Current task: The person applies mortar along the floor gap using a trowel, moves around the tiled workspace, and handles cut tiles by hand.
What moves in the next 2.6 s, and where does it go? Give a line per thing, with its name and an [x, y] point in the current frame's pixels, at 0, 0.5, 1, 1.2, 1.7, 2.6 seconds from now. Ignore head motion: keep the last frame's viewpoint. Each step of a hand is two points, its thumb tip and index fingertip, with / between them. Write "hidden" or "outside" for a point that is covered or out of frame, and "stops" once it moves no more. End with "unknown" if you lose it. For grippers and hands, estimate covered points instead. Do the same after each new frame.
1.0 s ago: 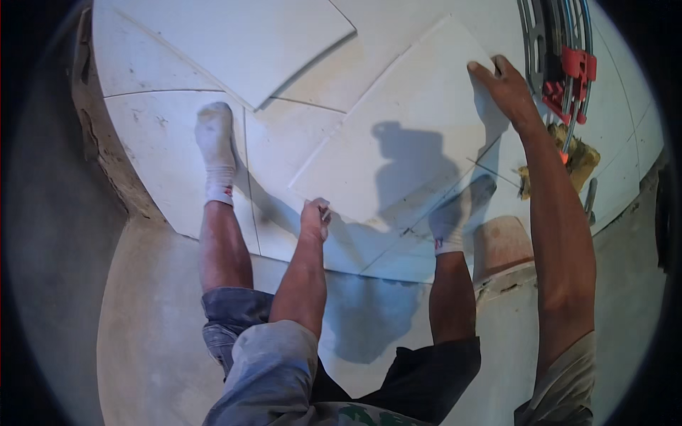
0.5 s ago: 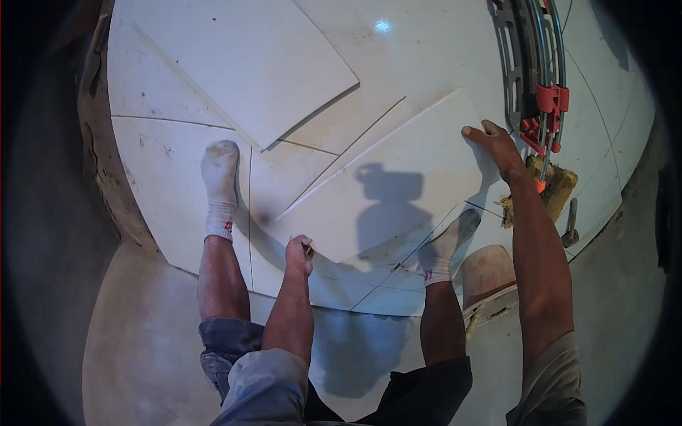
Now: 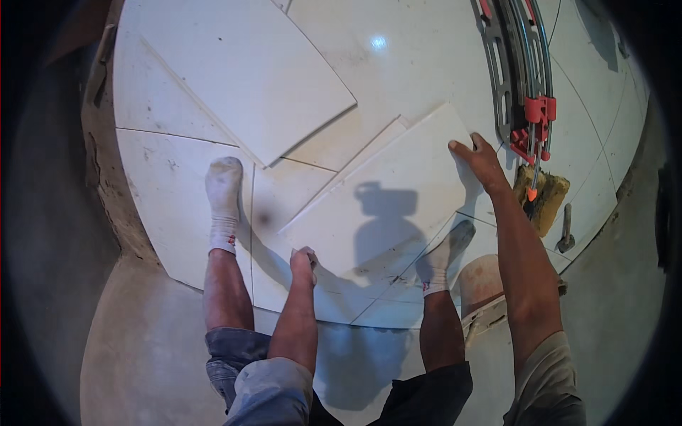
white rectangular cut tile: [384, 199] [401, 208] [326, 148] [324, 150] [341, 143] [376, 169]
left hand: [311, 250]/[307, 250] [282, 230]/[283, 220] [226, 89]/[223, 73] [246, 76]/[236, 65] [275, 58]/[265, 45] [253, 166]/[251, 181]
right hand: [454, 145]/[470, 139] [518, 183]/[516, 180] [432, 199]/[434, 207] [407, 215]/[408, 223] [408, 213]/[408, 221] [497, 164]/[508, 161]

